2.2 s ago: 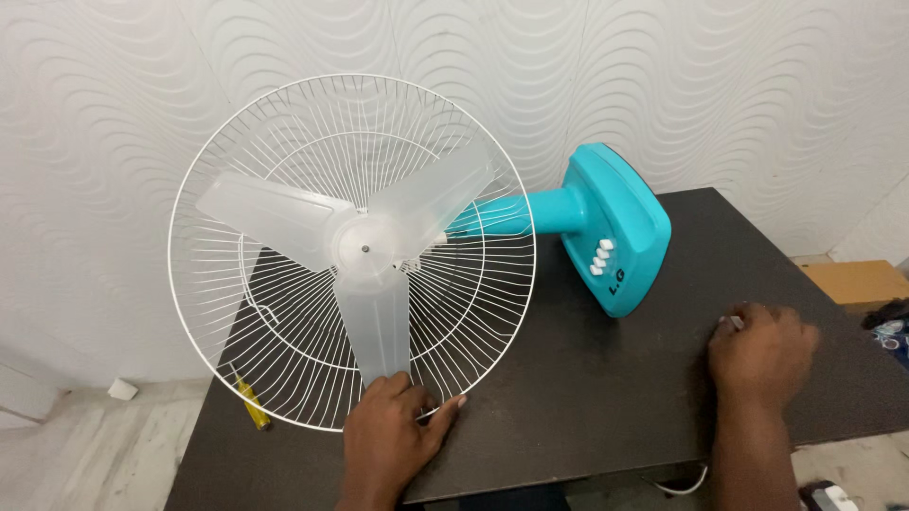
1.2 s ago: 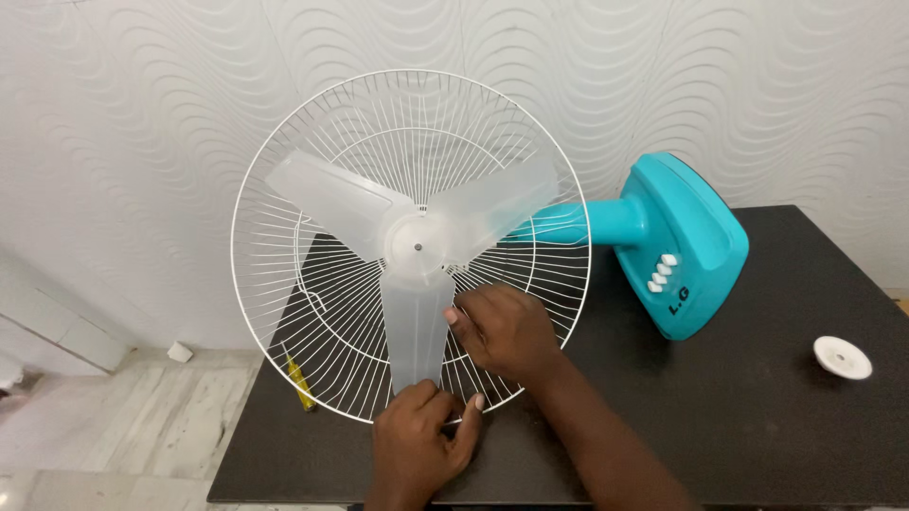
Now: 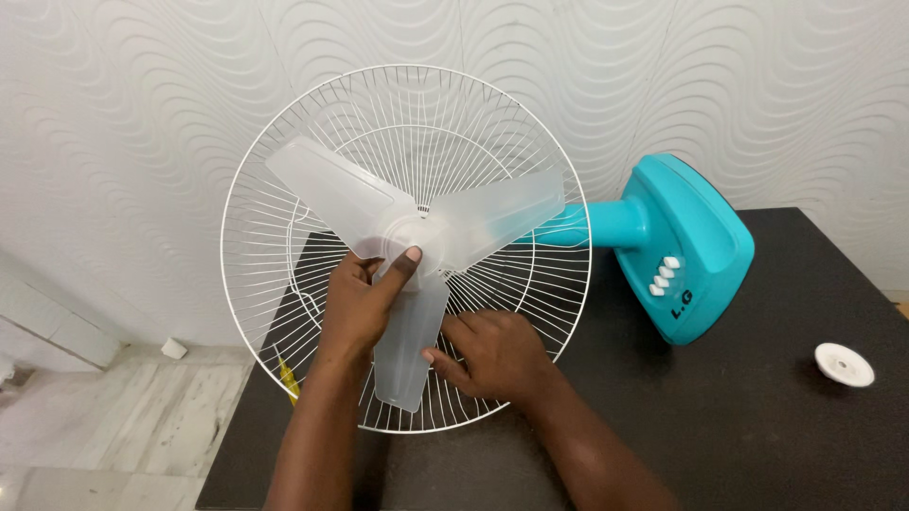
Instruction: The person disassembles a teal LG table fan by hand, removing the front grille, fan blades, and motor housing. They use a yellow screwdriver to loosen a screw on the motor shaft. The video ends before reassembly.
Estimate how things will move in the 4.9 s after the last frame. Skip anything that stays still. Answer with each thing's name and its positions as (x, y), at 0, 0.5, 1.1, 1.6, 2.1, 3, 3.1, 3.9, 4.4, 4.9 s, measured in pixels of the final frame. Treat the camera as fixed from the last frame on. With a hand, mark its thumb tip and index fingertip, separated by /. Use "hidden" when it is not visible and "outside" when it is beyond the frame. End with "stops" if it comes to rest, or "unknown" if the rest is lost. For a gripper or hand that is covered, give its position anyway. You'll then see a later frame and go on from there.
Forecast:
translucent three-blade fan propeller: (416, 248) (416, 250) (418, 255) (452, 283) (467, 295) (496, 274) (500, 273) (530, 258) (564, 249) (666, 234)
left hand: (415, 254)/(402, 253) (416, 251)/(412, 251) (405, 259)/(412, 256) (439, 303)/(457, 299) (443, 302)/(433, 275) (484, 332)/(480, 357) (482, 333)/(480, 359) (491, 335)/(491, 359) (519, 371)/(504, 358) (526, 394)/(514, 362)
right hand: (426, 353)/(447, 334) (425, 356)/(449, 339) (445, 346)/(451, 329) (484, 339)/(467, 336) (506, 315)/(477, 316) (533, 303)/(510, 319) (534, 305)/(508, 317) (538, 304)/(520, 303) (567, 295)/(550, 281) (662, 284)/(645, 272)

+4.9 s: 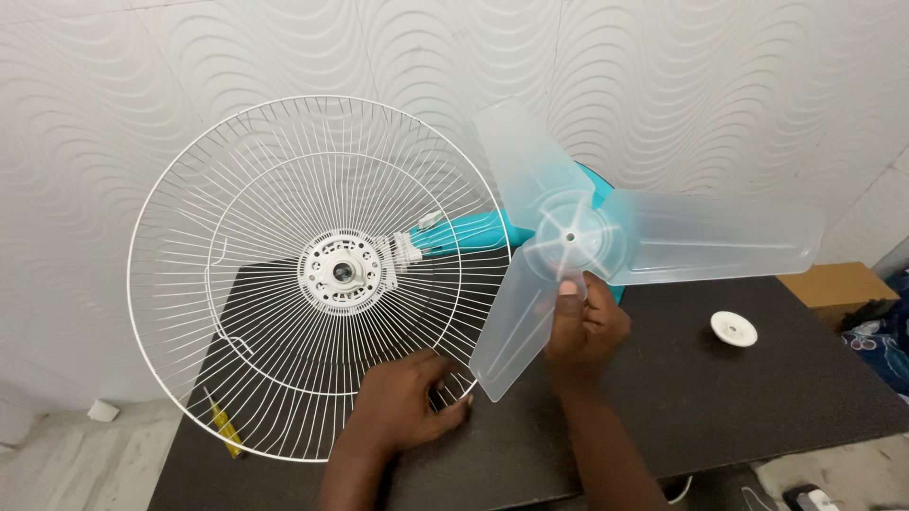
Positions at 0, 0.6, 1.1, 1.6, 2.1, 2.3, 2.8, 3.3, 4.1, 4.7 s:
translucent three-blade fan propeller: (570, 237) (720, 260) (736, 287) (717, 292) (732, 300) (731, 302) (719, 300) stops
round white blade cap: (733, 329) (733, 329) (734, 325) (736, 322) (737, 319) (738, 322) (739, 348) stops
left hand: (464, 403)/(452, 374) (474, 394)/(460, 366) (476, 394)/(460, 367) (476, 395)/(460, 367) (475, 397)/(459, 369) (474, 399)/(460, 369) (470, 405)/(458, 379) (451, 428)/(454, 408) (347, 299)/(308, 269) (356, 300)/(317, 270)
right hand: (569, 282)/(556, 273) (710, 305)/(682, 284) (733, 298)/(705, 300) (714, 297)/(724, 312) (718, 312)/(742, 314) (729, 299)/(749, 311) (535, 254)/(518, 277) (486, 263)/(455, 265) (474, 259)/(427, 263) (479, 259)/(423, 262)

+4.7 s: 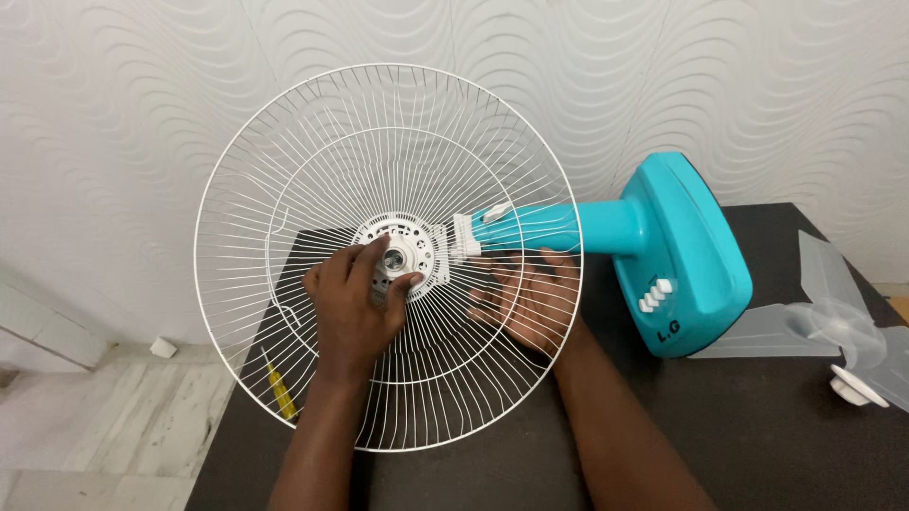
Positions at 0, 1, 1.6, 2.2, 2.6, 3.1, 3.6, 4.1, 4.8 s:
left hand: (418, 282)/(382, 246) (412, 279)/(391, 237) (420, 268)/(385, 237) (421, 263)/(378, 241) (418, 266)/(381, 241) (390, 281)/(382, 234) (387, 275)/(386, 232) (402, 277)/(374, 246) (375, 272)/(373, 267)
right hand: (551, 250)/(489, 247) (555, 247)/(490, 240) (554, 245)/(495, 243) (588, 254)/(554, 266) (465, 284)/(476, 256) (421, 264)/(420, 246) (424, 266)/(425, 250) (409, 282)/(421, 242) (421, 275)/(417, 242)

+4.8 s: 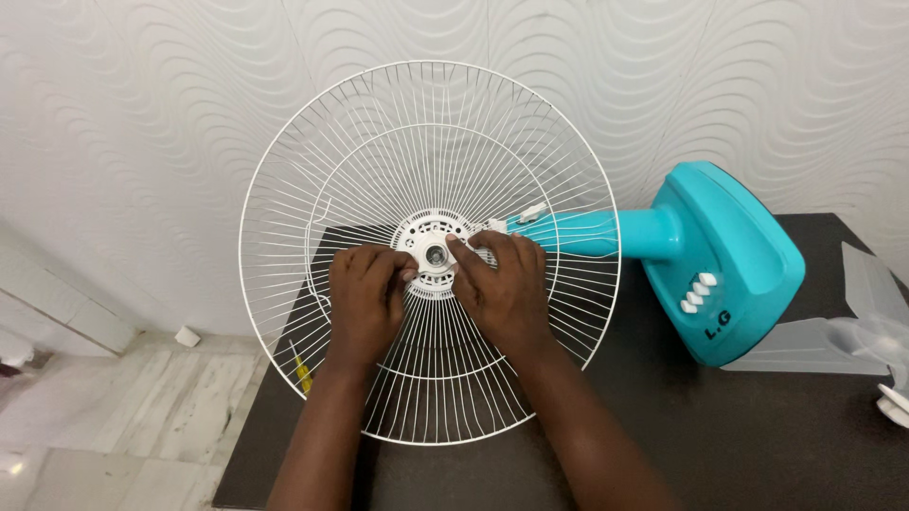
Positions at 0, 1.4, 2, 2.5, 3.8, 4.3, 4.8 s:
left hand: (410, 268)/(408, 263) (418, 267)/(427, 230) (434, 277)/(421, 243) (447, 280)/(414, 239) (445, 279)/(431, 231) (443, 281)/(407, 251) (440, 278)/(417, 231)
right hand: (455, 273)/(453, 240) (457, 279)/(459, 261) (456, 277)/(460, 258) (457, 279)/(457, 252) (455, 281)/(459, 265) (452, 281)/(459, 243) (456, 278)/(460, 259)

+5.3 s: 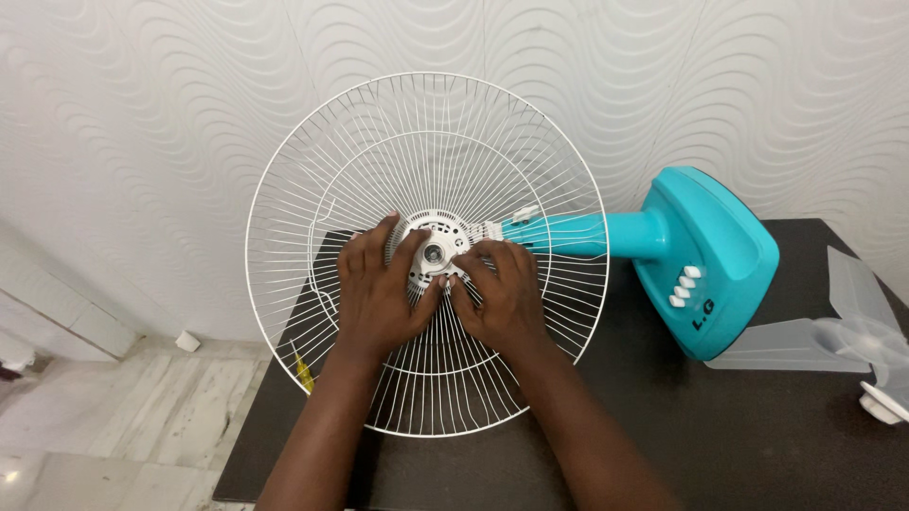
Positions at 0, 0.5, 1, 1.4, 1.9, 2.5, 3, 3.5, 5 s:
left hand: (441, 279)/(419, 235) (437, 277)/(413, 263) (446, 279)/(425, 232) (444, 281)/(409, 255) (442, 278)/(415, 234) (442, 278)/(417, 252) (442, 279)/(408, 249) (440, 276)/(421, 239) (441, 279)/(414, 267)

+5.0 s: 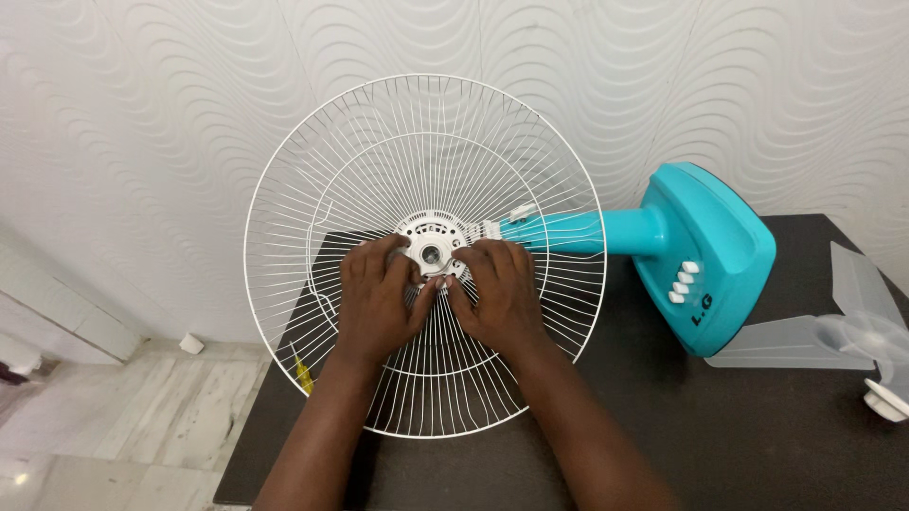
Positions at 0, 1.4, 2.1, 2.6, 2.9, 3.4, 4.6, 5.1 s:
left hand: (439, 279)/(411, 267) (438, 277)/(414, 240) (434, 276)/(409, 266) (434, 278)/(423, 265) (435, 276)/(417, 243) (427, 280)/(420, 237) (432, 267)/(432, 242) (430, 265)/(433, 244)
right hand: (449, 279)/(458, 252) (451, 279)/(455, 258) (455, 280)/(452, 241) (454, 280)/(460, 252) (453, 281)/(458, 252) (451, 281)/(454, 247) (449, 281)/(455, 258) (459, 267)/(464, 231)

